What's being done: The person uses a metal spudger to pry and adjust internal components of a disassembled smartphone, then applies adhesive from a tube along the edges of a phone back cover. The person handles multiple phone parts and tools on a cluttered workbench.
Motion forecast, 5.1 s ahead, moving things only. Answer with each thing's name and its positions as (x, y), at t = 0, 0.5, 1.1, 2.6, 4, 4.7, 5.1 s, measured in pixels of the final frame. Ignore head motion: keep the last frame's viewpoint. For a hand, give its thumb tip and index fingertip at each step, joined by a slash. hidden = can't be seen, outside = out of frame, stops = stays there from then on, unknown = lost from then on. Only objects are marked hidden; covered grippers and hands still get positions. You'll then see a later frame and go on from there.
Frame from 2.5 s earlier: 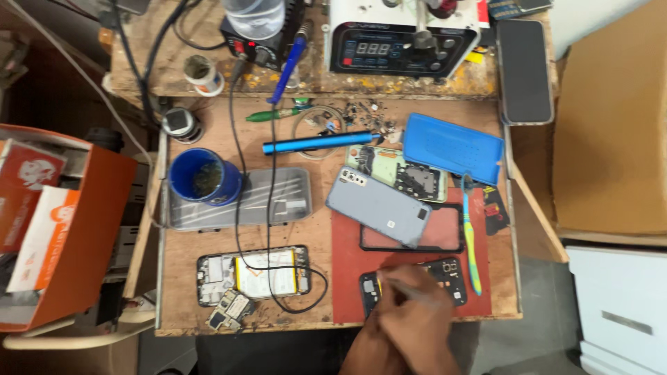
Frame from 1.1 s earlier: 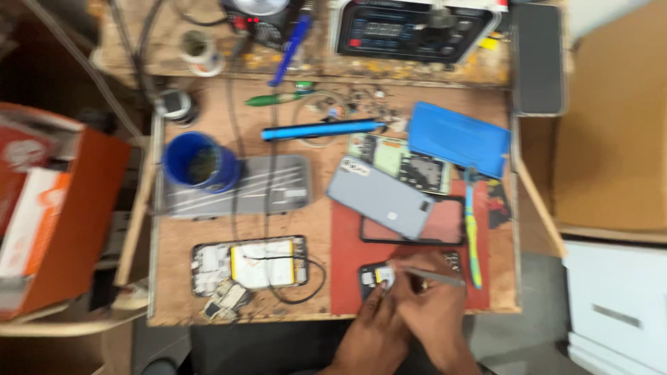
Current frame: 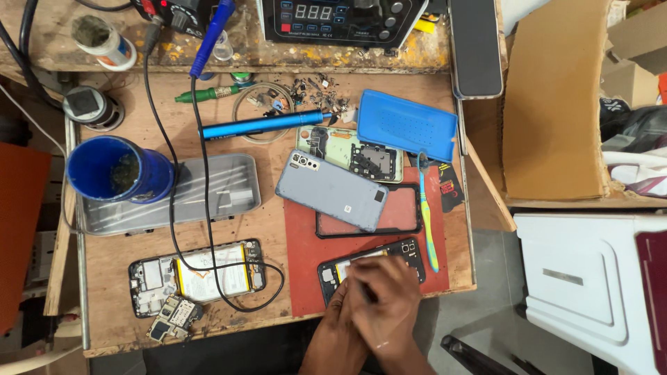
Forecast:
metal tweezers: (368, 304) (414, 297) (380, 315) (394, 305) (367, 318) (421, 290) (386, 297)
left hand: (369, 332)/(366, 296) (369, 322)/(374, 284) (369, 334)/(366, 297) (371, 322)/(371, 286) (371, 326)/(369, 289) (372, 322)/(376, 285) (368, 330)/(367, 295)
right hand: (360, 272)/(364, 270) (377, 267)/(380, 261) (352, 286)/(355, 272) (372, 275)/(371, 264) (370, 286)/(372, 274) (387, 261)/(388, 264) (380, 270)/(383, 266)

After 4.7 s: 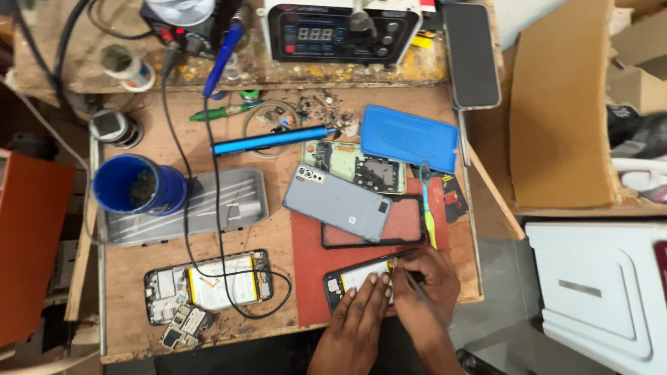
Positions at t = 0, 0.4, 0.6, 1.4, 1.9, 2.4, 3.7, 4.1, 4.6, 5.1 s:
metal tweezers: (421, 294) (387, 302) (431, 293) (394, 292) (436, 285) (395, 308) (412, 302) (378, 316) (398, 314) (426, 344)
left hand: (374, 328)/(377, 290) (370, 336)/(369, 301) (373, 329)/(377, 289) (375, 333)/(372, 295) (375, 329)/(376, 290) (368, 333)/(373, 295) (373, 334)/(377, 299) (374, 340)/(371, 304) (374, 336)/(372, 300) (365, 347)/(362, 324)
right hand: (387, 266)/(388, 269) (381, 275)/(383, 271) (384, 267)/(388, 269) (374, 271)/(377, 270) (384, 263)/(388, 264) (376, 274)/(380, 273) (376, 279)/(379, 270) (373, 280)/(372, 277) (375, 275)/(376, 273) (377, 341)/(384, 336)

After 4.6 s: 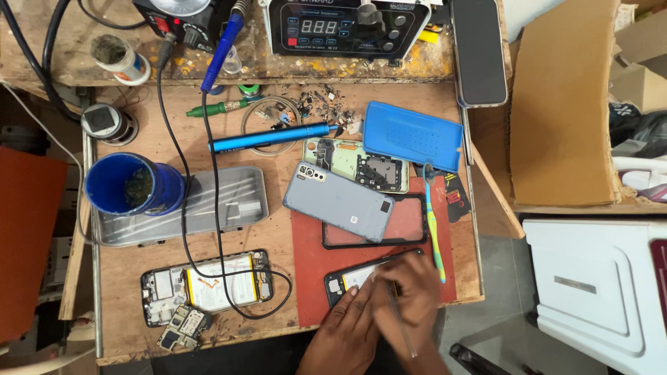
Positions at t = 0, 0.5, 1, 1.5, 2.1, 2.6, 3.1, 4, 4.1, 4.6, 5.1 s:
metal tweezers: (400, 316) (428, 347) (409, 337) (382, 290) (384, 293) (386, 291) (383, 295) (383, 292) (383, 290) (388, 280) (432, 294)
left hand: (375, 337)/(373, 300) (367, 349)/(364, 326) (329, 337)/(320, 348) (346, 371)/(351, 314) outside/(352, 315) outside/(351, 316) outside/(350, 316) (349, 373)/(351, 316) (341, 374)/(350, 317) stops
right hand: (377, 276)/(379, 274) (378, 343)/(386, 338) (366, 343)/(368, 328) (343, 286)/(345, 280) (343, 284)/(342, 278) (346, 280)/(346, 274) (346, 284)/(346, 278) (342, 285)/(344, 282) (345, 278)/(346, 274) (357, 268)/(358, 270) (395, 265)/(392, 261)

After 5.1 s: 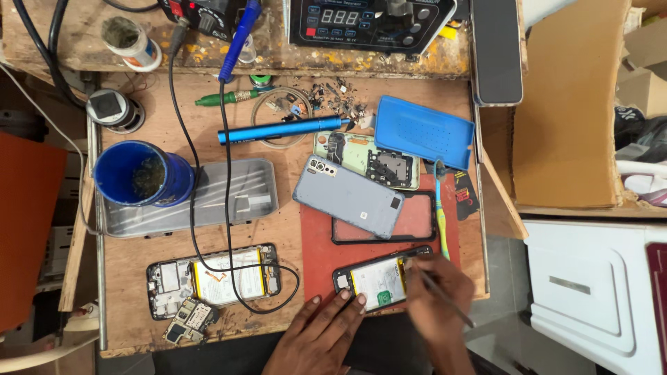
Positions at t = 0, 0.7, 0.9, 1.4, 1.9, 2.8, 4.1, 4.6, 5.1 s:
metal tweezers: (442, 295) (449, 284) (441, 262) (426, 275) (422, 287) (425, 294) (419, 309) (468, 319) (445, 299)
left hand: (349, 373)/(357, 315) (356, 370)/(358, 313) (357, 371)/(356, 315) (361, 370)/(357, 313) (354, 361)/(359, 312) (351, 359)/(358, 312) (358, 364)/(359, 316) (389, 309)/(389, 288) (337, 300)/(325, 271)
right hand: (405, 264)/(403, 260) (400, 268)/(398, 266) (398, 262)/(399, 261) (398, 260)/(399, 265) (398, 266)/(398, 266) (386, 270)/(387, 271) (392, 272)/(398, 271) (416, 301)/(419, 298) (405, 276)/(408, 268)

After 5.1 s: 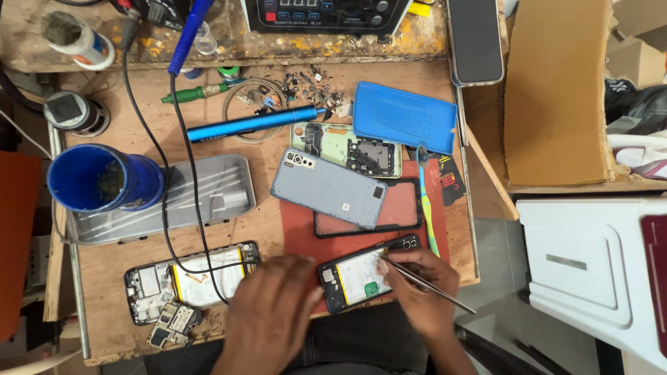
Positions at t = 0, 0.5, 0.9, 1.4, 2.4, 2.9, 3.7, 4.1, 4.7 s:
metal tweezers: (429, 288) (415, 300) (404, 301) (431, 288) (434, 286) (414, 297) (388, 314) (395, 311) (441, 291)
left hand: (317, 298)/(303, 270) (357, 353)/(351, 293) (359, 337)/(353, 288) (353, 269)/(357, 263) (353, 275)/(350, 263) (350, 338)/(355, 295) (354, 348)/(354, 307) (354, 346)/(356, 308) (354, 357)/(360, 301)
right hand: (389, 267)/(391, 259) (378, 266)/(380, 265) (369, 268)/(372, 270) (395, 263)/(394, 261) (404, 260)/(402, 257) (377, 268)/(378, 263) (374, 271)/(377, 268) (378, 265)/(380, 265) (417, 251)/(417, 255)

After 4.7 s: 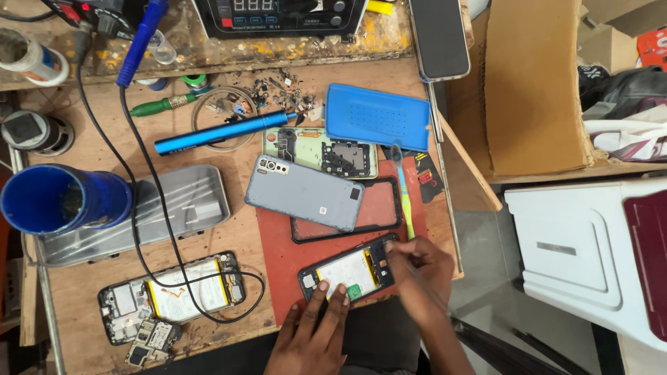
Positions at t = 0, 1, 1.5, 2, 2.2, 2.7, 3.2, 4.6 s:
metal tweezers: (423, 283) (481, 265) (442, 260) (421, 326) (408, 325) (405, 307) (405, 317) (422, 253)
opened black phone with green battery sticker: (352, 273) (354, 273) (333, 273) (328, 280) stops
left hand: (341, 356)/(345, 299) (350, 310)/(345, 257) (332, 317)/(331, 268) (354, 337)/(364, 281) (356, 342)/(362, 281) (353, 343)/(361, 280) (355, 346)/(363, 281) (355, 349)/(364, 283)
right hand: (398, 245)/(399, 249) (445, 239)/(446, 223) (423, 235)/(428, 222) (404, 304)/(412, 293) (392, 302)/(401, 298) (390, 285)/(396, 282) (392, 290)/(396, 288) (388, 246)/(387, 243)

